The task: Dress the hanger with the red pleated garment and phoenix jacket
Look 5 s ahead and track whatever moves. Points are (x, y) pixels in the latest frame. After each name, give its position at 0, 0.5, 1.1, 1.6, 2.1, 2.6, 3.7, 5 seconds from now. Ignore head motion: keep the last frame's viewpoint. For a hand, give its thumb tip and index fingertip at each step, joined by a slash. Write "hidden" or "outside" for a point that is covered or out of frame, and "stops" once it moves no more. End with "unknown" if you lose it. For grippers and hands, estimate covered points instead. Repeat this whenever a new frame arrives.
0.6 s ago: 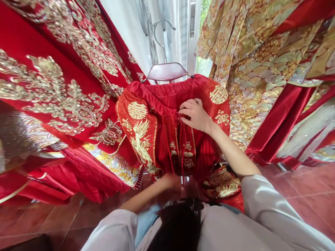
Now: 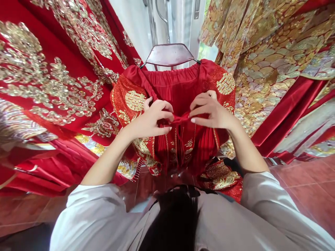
left hand: (173, 129)/(171, 127) (170, 133)/(161, 136) (171, 133)/(169, 138) (175, 132)/(172, 137) (179, 131)/(180, 133) (179, 133)/(181, 130) (168, 132)/(169, 127) (172, 121)/(179, 113)
right hand: (190, 119)/(190, 120) (213, 131)/(215, 136) (201, 128)/(192, 127) (300, 104)/(268, 93) (199, 133)/(198, 126) (185, 132)/(183, 134) (204, 128)/(199, 127) (177, 124)/(177, 129)

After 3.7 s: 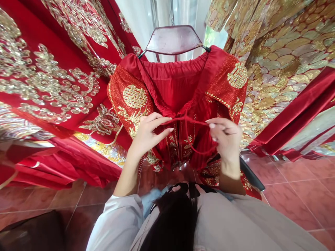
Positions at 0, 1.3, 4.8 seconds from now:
red pleated garment with gold embroidery: (178, 108) (179, 110) (176, 136)
left hand: (171, 131)/(172, 125) (176, 119)/(183, 110) (108, 45)/(105, 44)
right hand: (210, 127)/(205, 125) (181, 121)/(180, 126) unknown

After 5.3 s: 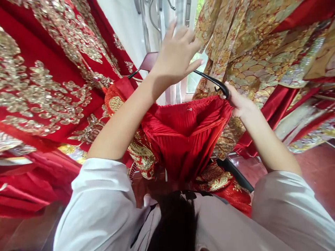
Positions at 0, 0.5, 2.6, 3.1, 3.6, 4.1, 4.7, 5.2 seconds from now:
red pleated garment with gold embroidery: (175, 136) (183, 124) (169, 129) (171, 127) (172, 125) (173, 122) (171, 125) (170, 123)
dark red hanger with metal hook: (156, 63) (163, 64) (161, 63) (159, 63) (159, 62) (159, 61) (170, 63) (168, 63)
left hand: (200, 64)/(195, 62) (202, 66)/(190, 68) unknown
right hand: (223, 82)/(212, 96) (245, 62)/(246, 60) (202, 77)/(208, 88) unknown

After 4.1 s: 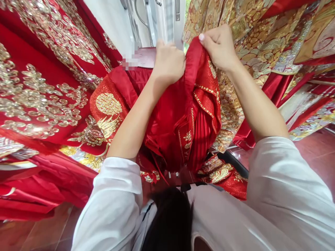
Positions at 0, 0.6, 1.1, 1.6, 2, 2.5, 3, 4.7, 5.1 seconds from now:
dark red hanger with metal hook: (151, 58) (161, 58) (158, 59) (156, 59) stops
left hand: (185, 63)/(182, 71) (153, 53)/(160, 45) (124, 67)/(107, 84) (122, 63)/(122, 84) (124, 72)/(116, 88) (123, 115)/(119, 115) (170, 147)/(172, 148) unknown
right hand: (197, 42)/(214, 54) (208, 74)/(209, 84) unknown

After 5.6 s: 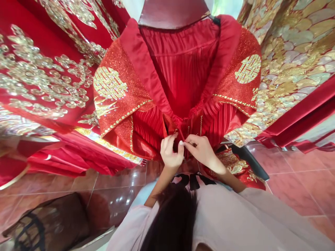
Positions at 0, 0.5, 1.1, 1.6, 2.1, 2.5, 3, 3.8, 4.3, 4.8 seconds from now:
left hand: (180, 139)/(179, 134) (179, 135)/(184, 140) (173, 137)/(178, 137) (180, 127)/(178, 126) unknown
right hand: (183, 143)/(185, 148) (182, 125)/(184, 133) (181, 136)/(180, 137) (180, 136)/(179, 139) (179, 139)/(178, 140) (180, 140)/(179, 143) (183, 135)/(182, 139) (181, 138)/(181, 142) (180, 140)/(181, 143) (183, 135)/(184, 139)

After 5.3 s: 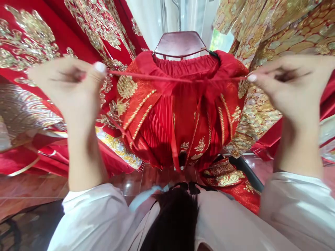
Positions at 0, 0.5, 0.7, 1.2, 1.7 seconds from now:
left hand: (113, 68)/(114, 82) (174, 106)/(171, 100) (173, 103)/(176, 105) (163, 76)/(148, 76) (149, 83)/(150, 81)
right hand: (243, 80)/(243, 88) (201, 91)/(198, 95) (198, 93)/(196, 101) (206, 79)/(212, 79) (211, 92)/(215, 98)

